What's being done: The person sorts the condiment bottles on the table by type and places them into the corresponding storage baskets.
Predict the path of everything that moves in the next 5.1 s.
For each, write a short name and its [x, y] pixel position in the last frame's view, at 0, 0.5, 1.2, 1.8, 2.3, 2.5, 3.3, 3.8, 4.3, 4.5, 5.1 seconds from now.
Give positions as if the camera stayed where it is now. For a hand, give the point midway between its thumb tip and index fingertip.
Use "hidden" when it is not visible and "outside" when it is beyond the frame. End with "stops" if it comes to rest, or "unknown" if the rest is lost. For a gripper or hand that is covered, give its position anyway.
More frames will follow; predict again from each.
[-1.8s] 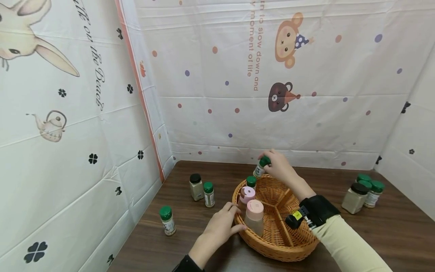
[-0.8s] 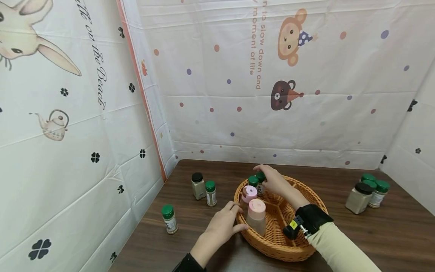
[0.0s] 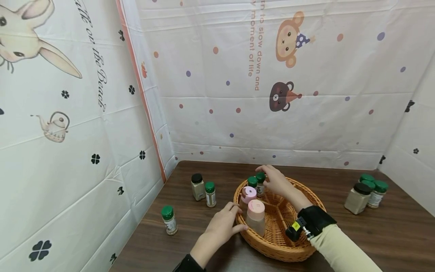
small green-capped spice bottle: [211, 194] [211, 194] [211, 194] [211, 194] [211, 194] [211, 194] [210, 196] [214, 190] [223, 178] [228, 173] [241, 167]
right hand: [262, 177] [263, 174] [255, 167] [238, 159] [217, 161] [209, 165] [208, 192] [212, 183] [222, 171] [228, 166] [242, 159]

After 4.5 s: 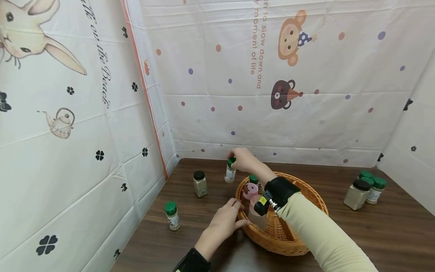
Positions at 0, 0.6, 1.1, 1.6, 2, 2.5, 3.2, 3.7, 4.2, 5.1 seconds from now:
small green-capped spice bottle: [231, 170] [243, 164] [257, 162] [266, 161] [271, 164] [272, 170] [271, 179] stops
right hand: [231, 163] [244, 156] [258, 154] [268, 153] [273, 156] [272, 163] [270, 170] [272, 165] [269, 164] [253, 154]

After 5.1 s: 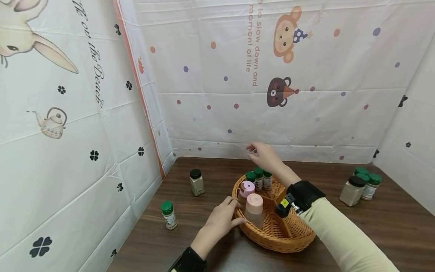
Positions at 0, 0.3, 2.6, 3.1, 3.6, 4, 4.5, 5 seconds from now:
small green-capped spice bottle: [169, 215] [169, 215] [169, 215] [176, 207] [188, 201] [194, 198] [204, 195] [218, 183]
right hand: [249, 152] [238, 151] [165, 214] [175, 201] [183, 193] [191, 191] [202, 189] [216, 174]

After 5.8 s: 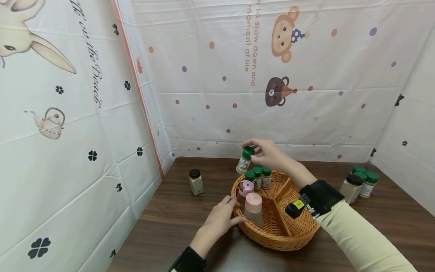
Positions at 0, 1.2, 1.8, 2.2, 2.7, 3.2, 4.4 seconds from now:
small green-capped spice bottle: [245, 160] [281, 162] [281, 167] [280, 170] [279, 175] stops
right hand: [247, 151] [282, 156] [280, 162] [279, 165] [281, 167] [278, 165] [263, 161]

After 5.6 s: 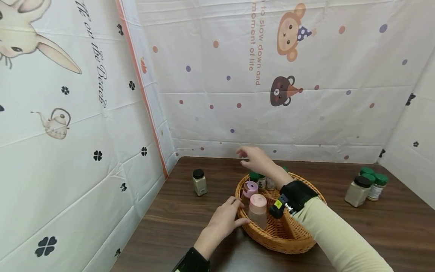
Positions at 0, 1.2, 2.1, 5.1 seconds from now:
right hand: [240, 159] [212, 164] [197, 169] [198, 171]

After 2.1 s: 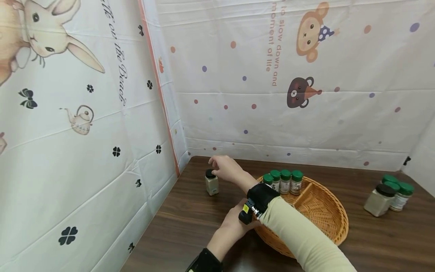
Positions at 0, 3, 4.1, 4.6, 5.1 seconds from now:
black-capped square spice jar: [212, 183] [215, 179] [221, 175] [229, 175] [236, 172]
right hand: [211, 169] [212, 171] [218, 165] [227, 166] [235, 164]

